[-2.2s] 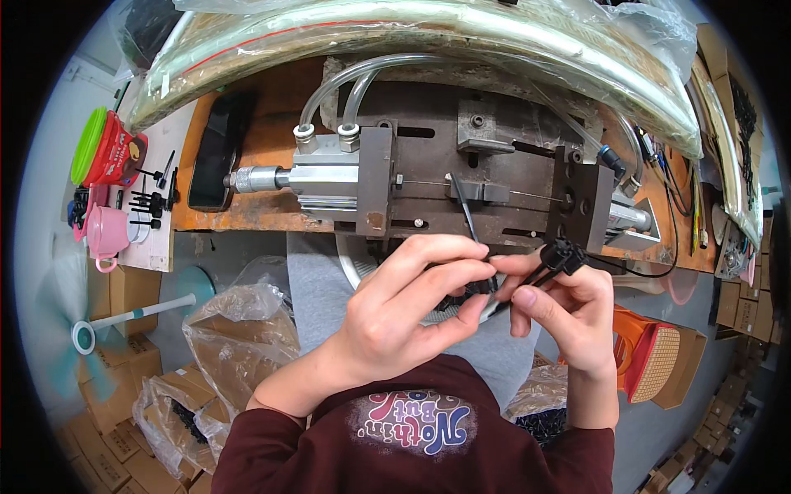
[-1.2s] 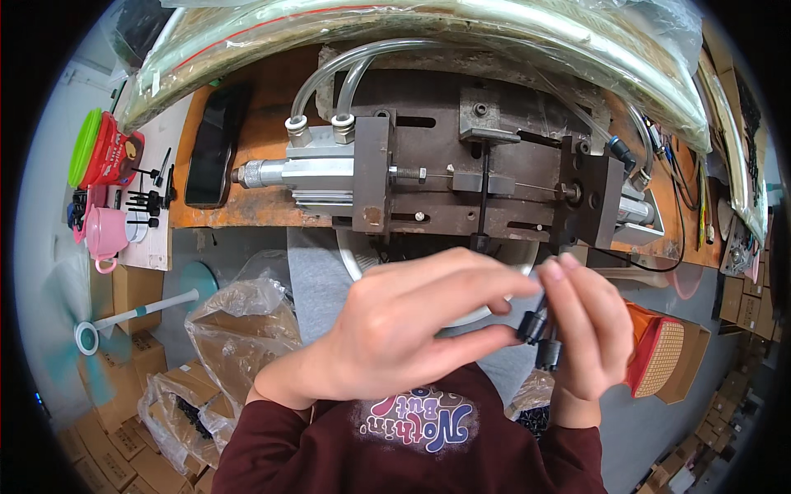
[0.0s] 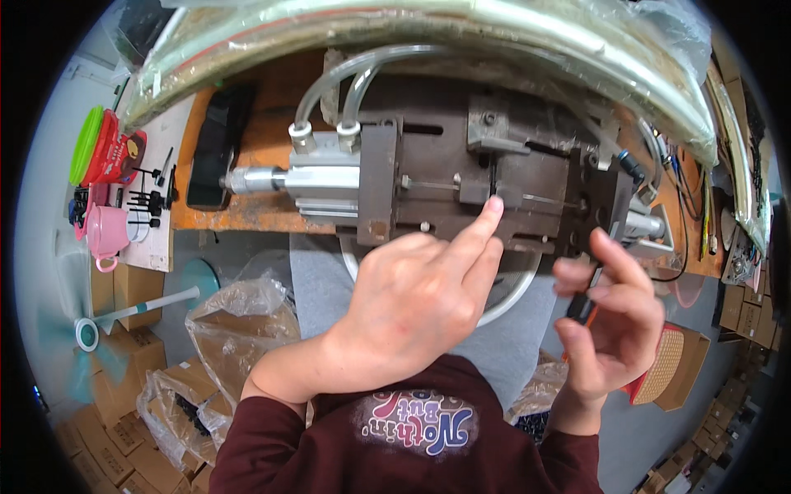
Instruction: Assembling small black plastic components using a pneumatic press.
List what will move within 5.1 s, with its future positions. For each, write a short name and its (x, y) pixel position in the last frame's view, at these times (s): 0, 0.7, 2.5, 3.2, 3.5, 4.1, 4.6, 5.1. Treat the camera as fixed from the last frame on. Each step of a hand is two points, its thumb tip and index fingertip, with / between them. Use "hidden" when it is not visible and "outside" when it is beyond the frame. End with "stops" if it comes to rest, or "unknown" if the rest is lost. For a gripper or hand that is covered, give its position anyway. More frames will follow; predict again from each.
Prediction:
small bunch of black plastic pins: (587, 294) (489, 174) hidden hidden hidden hidden hidden hidden
black plastic pin: hidden outside (490, 176) (491, 214) hidden hidden hidden hidden
small bunch of black plastic pins: hidden hidden outside (575, 171) (601, 276) (563, 296) (621, 283) (570, 288)
black plastic pin: hidden hidden hidden (512, 264) (484, 189) (492, 196) hidden hidden
left hand: (470, 278)/(484, 249) (534, 3)/outside (479, 272)/(485, 248) (476, 295)/(511, 243) (466, 286)/(489, 260) (495, 300)/(507, 268) (466, 289)/(483, 258) (494, 297)/(508, 257)
right hand: (544, 329)/(594, 284) (486, 271)/(491, 253) (577, 13)/outside (555, 241)/(549, 190) (605, 232)/(609, 206) (568, 276)/(576, 254) (591, 265)/(607, 251) (589, 270)/(592, 260)

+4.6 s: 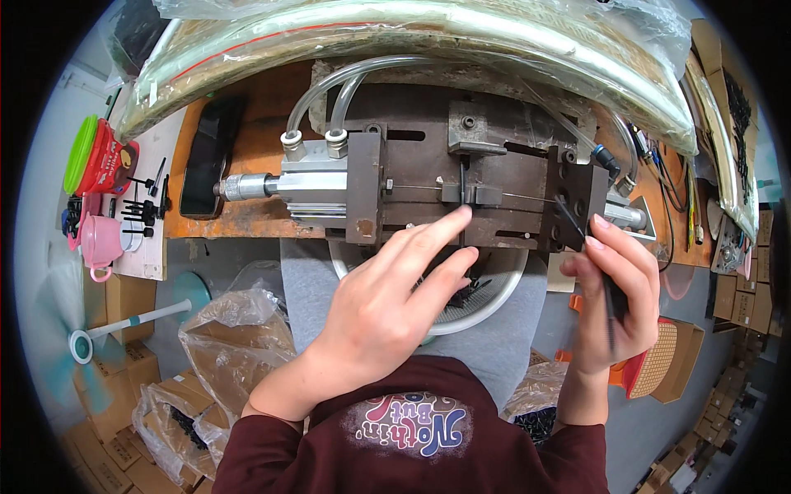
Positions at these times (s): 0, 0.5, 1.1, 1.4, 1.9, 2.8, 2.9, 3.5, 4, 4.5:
small bunch of black plastic pins: (603, 272) (554, 280) (587, 252) (602, 228) (616, 234) (475, 190) (474, 188) hidden hidden hidden
black plastic pin: hidden hidden (466, 254) (462, 199) (476, 178) (440, 247) (438, 253) (460, 296) (464, 313) (464, 309)
left hand: (452, 286)/(467, 255) (480, 293)/(490, 253) (470, 332)/(482, 290) (464, 288)/(470, 256) (470, 271)/(473, 244) (430, 322)/(430, 289) (427, 331)/(424, 299) (430, 385)/(430, 342) (439, 401)/(438, 358) (448, 357)/(447, 305)
right hand: (573, 256)/(587, 241) (571, 261)/(573, 252) (613, 256)/(622, 200) (660, 272)/(621, 198) (668, 286)/(639, 209) (477, 270)/(479, 252) (477, 269)/(479, 251) (445, 315)/(446, 302) (446, 327)/(457, 325) (456, 306)/(469, 299)

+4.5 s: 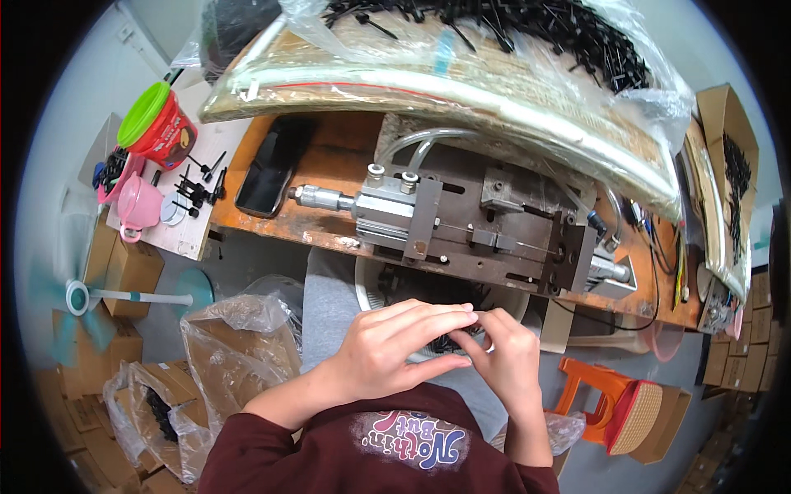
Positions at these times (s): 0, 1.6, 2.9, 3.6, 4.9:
large clear bag of black pins: (494, 35) (503, 12) outside outside (480, 28)
left hand: (460, 362)/(467, 315) outside unknown

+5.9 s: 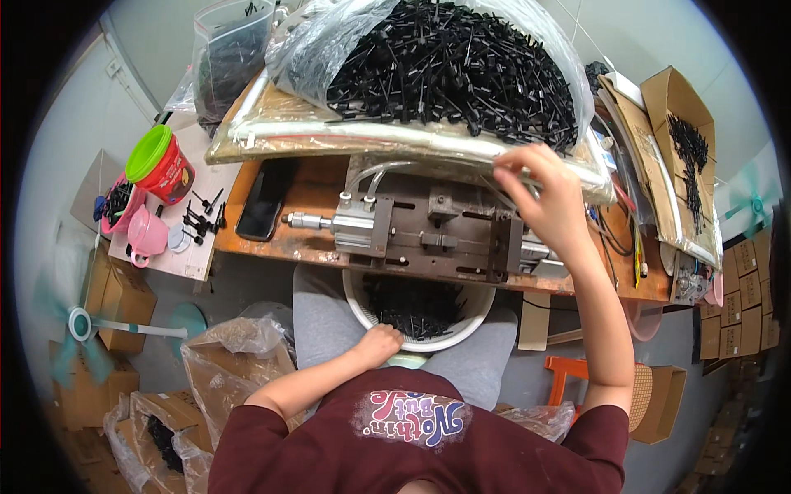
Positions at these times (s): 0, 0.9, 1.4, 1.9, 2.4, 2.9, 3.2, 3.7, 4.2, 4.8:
black plastic pin: hidden (474, 174) (441, 233) (441, 230) hidden hidden hidden hidden hidden hidden
black plastic pin: hidden hidden hidden (454, 159) (440, 235) (441, 229) (437, 255) hidden hidden hidden
black plastic pin: hidden hidden hidden hidden (505, 120) (511, 138) (465, 237) (442, 233) hidden hidden
black plastic pin: hidden hidden hidden hidden hidden hidden hidden hidden (454, 209) (444, 229)
left hand: (392, 350)/(394, 344) (414, 112)/(415, 89) (426, 116)/(426, 101) (446, 193)/(452, 166) (431, 295)/(432, 278) (434, 293)/(435, 276) (463, 160)/(462, 143) (466, 123)/(465, 116) (440, 253)/(445, 227) (432, 290)/(436, 276)
right hand: (501, 175)/(503, 163) (479, 210)/(478, 188) (446, 290)/(441, 273) (449, 293)/(439, 270) (498, 124)/(497, 104) (512, 152)/(513, 133) (464, 275)/(470, 255) (442, 292)/(443, 276) (528, 142)/(521, 112) (525, 117)/(515, 96)

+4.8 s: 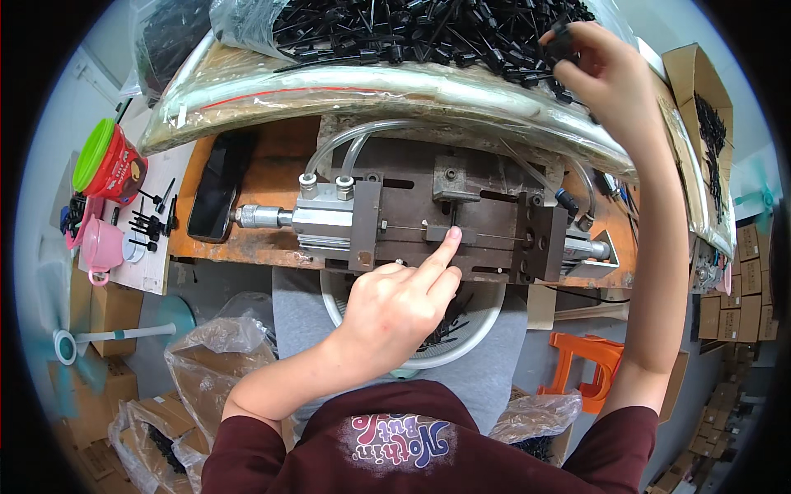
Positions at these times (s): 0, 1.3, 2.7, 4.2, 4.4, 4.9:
small bunch of black plastic pins: (562, 44) (564, 250) (451, 225) hidden hidden hidden
black plastic pin: hidden hidden (337, 58) (452, 219) (456, 228) hidden
small bunch of black plastic pins: hidden hidden hidden (539, 137) (507, 216) (561, 279)
black plastic pin: hidden hidden hidden hidden (475, 272) (451, 221)
left hand: (439, 297)/(445, 280) (431, 301)/(440, 277) (356, 63)/(326, 55) (442, 302)/(450, 269) (459, 302)/(468, 249) (439, 301)/(445, 278)
right hand: (564, 67)/(549, 39) (565, 249)/(580, 209) (452, 301)/(457, 285) (549, 135)/(536, 107) (490, 256)/(479, 214) (518, 293)/(565, 217)

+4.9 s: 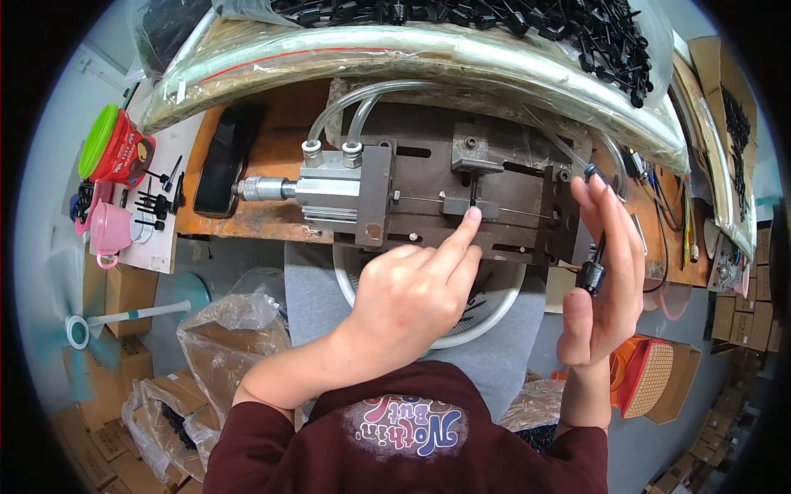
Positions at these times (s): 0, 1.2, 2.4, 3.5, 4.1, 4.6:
small bunch of black plastic pins: (593, 266) (473, 215) hidden hidden hidden hidden
black plastic pin: hidden outside (473, 197) hidden hidden hidden
black plastic pin: hidden hidden (607, 86) (474, 225) (466, 214) hidden
small bunch of black plastic pins: hidden hidden hidden (410, 269) (388, 261) (377, 268)
left hand: (457, 281)/(465, 256) outside (496, 292)/(490, 220) (418, 277)/(439, 274) (402, 270)/(438, 272) (401, 274)/(431, 268)
right hand: (545, 278)/(601, 196) (492, 231)/(500, 206) (589, 121)/(600, 80) (460, 288)/(474, 266) (454, 317)/(463, 288) (480, 289)/(482, 273)

